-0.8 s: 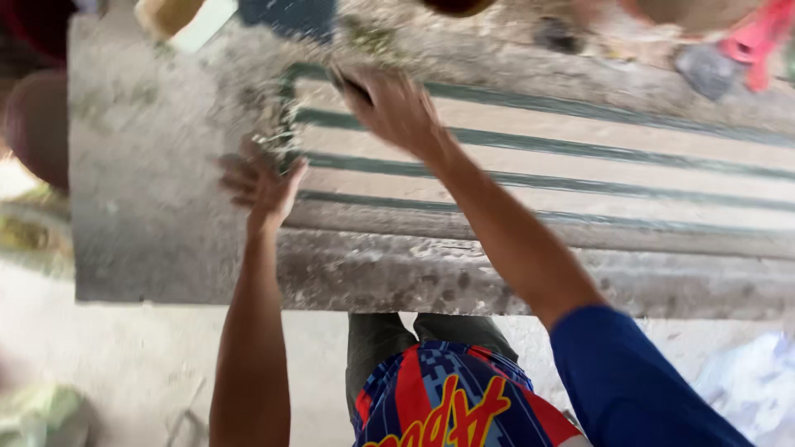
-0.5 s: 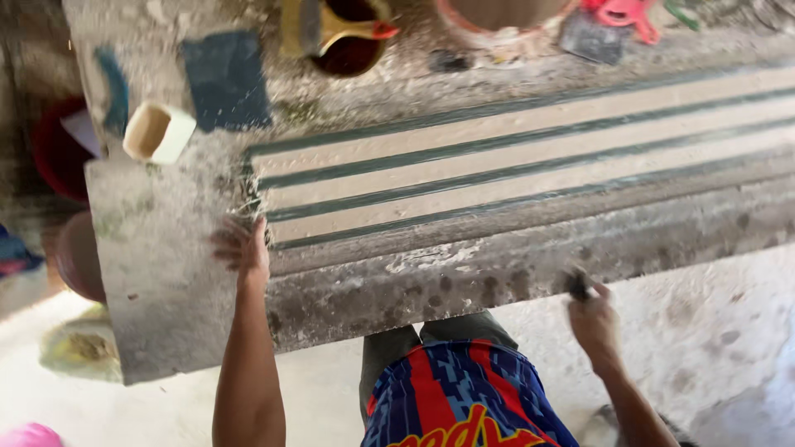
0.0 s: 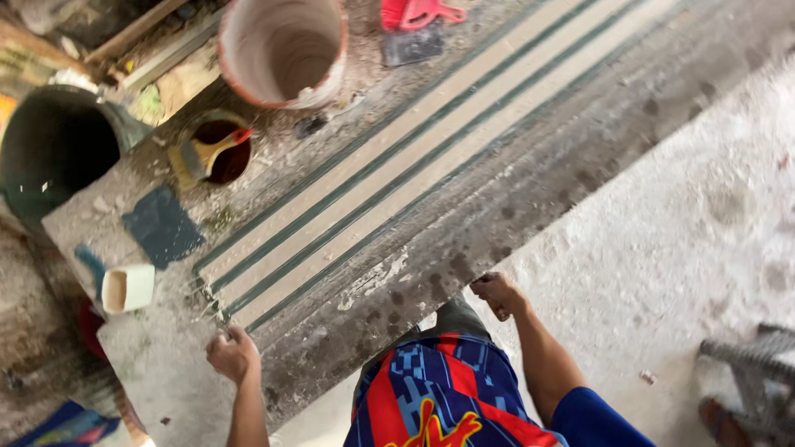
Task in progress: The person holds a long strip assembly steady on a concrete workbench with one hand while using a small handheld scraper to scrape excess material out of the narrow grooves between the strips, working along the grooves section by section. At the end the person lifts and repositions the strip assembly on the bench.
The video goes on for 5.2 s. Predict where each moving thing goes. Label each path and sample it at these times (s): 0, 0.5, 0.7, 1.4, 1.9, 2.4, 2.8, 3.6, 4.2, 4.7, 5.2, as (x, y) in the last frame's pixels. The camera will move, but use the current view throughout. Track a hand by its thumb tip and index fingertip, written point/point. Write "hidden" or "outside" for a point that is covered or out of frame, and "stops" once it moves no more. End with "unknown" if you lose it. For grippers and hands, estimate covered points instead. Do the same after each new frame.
small scraper with wooden handle: (484, 281) (526, 291) (403, 301) (357, 295) stops
long green and beige strip assembly: (429, 151) (429, 151) (429, 151) (429, 151) (429, 151) (429, 151) (429, 151) (434, 84) (464, 68) (409, 85) (442, 37)
left hand: (231, 320)/(226, 329) (250, 361)/(245, 360) (271, 365)/(271, 370) (223, 445)/(261, 419) (298, 325)/(298, 322) (384, 229)/(384, 227) (401, 193)/(401, 199) (392, 157)/(402, 170) (392, 141)/(398, 170) (455, 112)/(415, 86) (411, 75)/(408, 71)
right hand: (467, 285)/(469, 285) (518, 295)/(521, 287) (409, 314)/(399, 298) (313, 353)/(313, 321) (521, 309)/(536, 293) (567, 129)/(561, 126) (590, 36)/(590, 40) (569, 25)/(580, 14) outside unknown

